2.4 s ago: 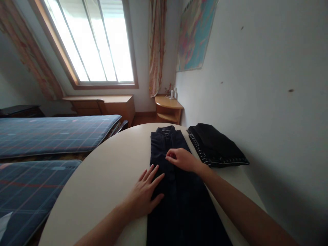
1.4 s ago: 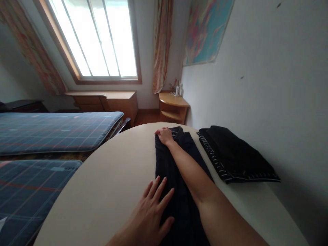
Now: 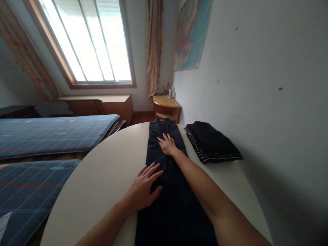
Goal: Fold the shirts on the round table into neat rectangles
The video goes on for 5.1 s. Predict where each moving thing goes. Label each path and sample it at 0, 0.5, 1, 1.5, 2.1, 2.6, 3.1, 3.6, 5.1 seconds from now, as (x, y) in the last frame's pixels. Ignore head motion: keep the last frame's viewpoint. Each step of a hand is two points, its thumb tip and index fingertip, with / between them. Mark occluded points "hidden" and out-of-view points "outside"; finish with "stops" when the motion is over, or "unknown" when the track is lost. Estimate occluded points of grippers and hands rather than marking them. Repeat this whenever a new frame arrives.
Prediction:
navy blue collared shirt: (169, 181) (171, 179) (171, 179) (170, 178) (172, 190) (168, 170) (170, 189) (174, 219) (168, 184)
left hand: (159, 187)/(164, 172) (163, 200)/(170, 179) outside/(179, 231) (139, 226)/(156, 221) (127, 226)/(147, 211) (146, 172)/(149, 167) (146, 193)/(147, 190) (146, 243)/(148, 227) (149, 141)/(151, 139)
right hand: (159, 143)/(158, 138) (164, 168)/(166, 156) outside/(174, 218) (201, 223)/(182, 211) (216, 221)/(197, 214) (183, 166)/(180, 164) (187, 186)/(185, 183) (204, 242)/(195, 230) (177, 139)/(172, 134)

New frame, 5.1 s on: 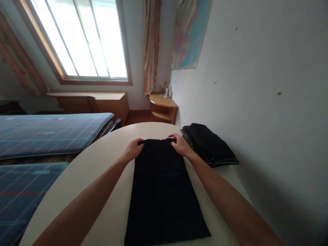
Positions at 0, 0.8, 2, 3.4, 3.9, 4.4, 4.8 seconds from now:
left hand: (144, 144)/(146, 142) (139, 145)/(141, 142) (159, 159)/(158, 148) (150, 150)/(152, 145) (151, 149)/(158, 146) (152, 147)/(155, 146) (158, 156)/(158, 147)
right hand: (173, 142)/(168, 137) (172, 138)/(169, 136) (164, 144)/(164, 140) (164, 146)/(163, 146) (162, 143)/(159, 142) (159, 150)/(157, 145) (160, 143)/(157, 140)

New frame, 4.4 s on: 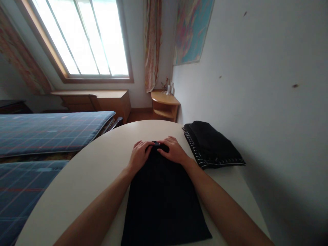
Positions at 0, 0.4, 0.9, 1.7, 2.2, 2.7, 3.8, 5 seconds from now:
navy blue collared shirt: (163, 193) (164, 190) (162, 193) (150, 178) (149, 178) (150, 179) (132, 194) (136, 193)
left hand: (151, 146)/(154, 145) (158, 156)/(157, 146) (174, 186)/(171, 163) (167, 208)/(174, 187) outside/(184, 211) (159, 220)/(171, 199) (115, 163)/(118, 162) unknown
right hand: (159, 148)/(156, 143) (160, 142)/(157, 138) (162, 144)/(164, 143) (180, 156)/(187, 157) (183, 157)/(183, 152) (184, 156)/(179, 152) (126, 178)/(123, 170) (145, 183)/(145, 170)

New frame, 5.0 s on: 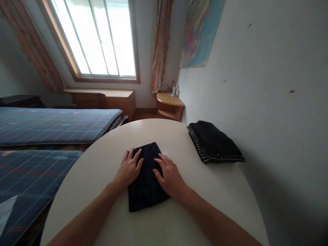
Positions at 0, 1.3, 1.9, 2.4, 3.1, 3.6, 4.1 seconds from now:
navy blue collared shirt: (148, 176) (173, 175) (190, 153) (214, 123) (216, 136) (221, 138) (221, 138)
right hand: (155, 170)/(154, 160) (177, 158)/(180, 160) (186, 135)/(187, 130) (215, 110)/(219, 106) (201, 127)/(204, 126) (176, 154)/(176, 146) (175, 169)/(173, 158)

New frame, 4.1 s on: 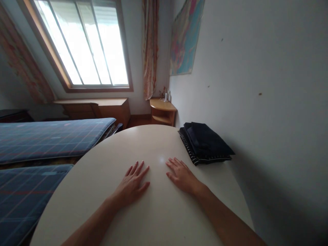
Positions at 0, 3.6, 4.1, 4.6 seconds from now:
navy blue collared shirt: (208, 139) outside (122, 205) (152, 173)
right hand: (168, 173)/(166, 163) (190, 128)/(176, 137) (149, 196)/(153, 187) (196, 115)/(190, 112)

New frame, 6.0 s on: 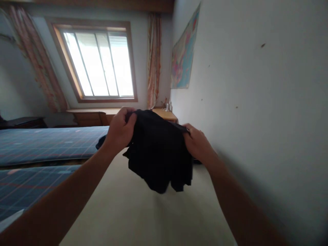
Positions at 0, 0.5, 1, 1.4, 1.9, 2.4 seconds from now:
navy blue collared shirt: (158, 149) (151, 174) (152, 172) (161, 192) (157, 177) (157, 177)
left hand: (135, 113)/(136, 113) (133, 115)/(134, 116) (134, 127)/(139, 133) (169, 192)/(169, 168) (160, 184)/(163, 166) (159, 184)/(162, 166)
right hand: (183, 130)/(178, 131) (169, 180)/(173, 180) (185, 148)/(184, 147) (190, 149)/(195, 146) (192, 139)/(193, 139) (193, 143)/(195, 140)

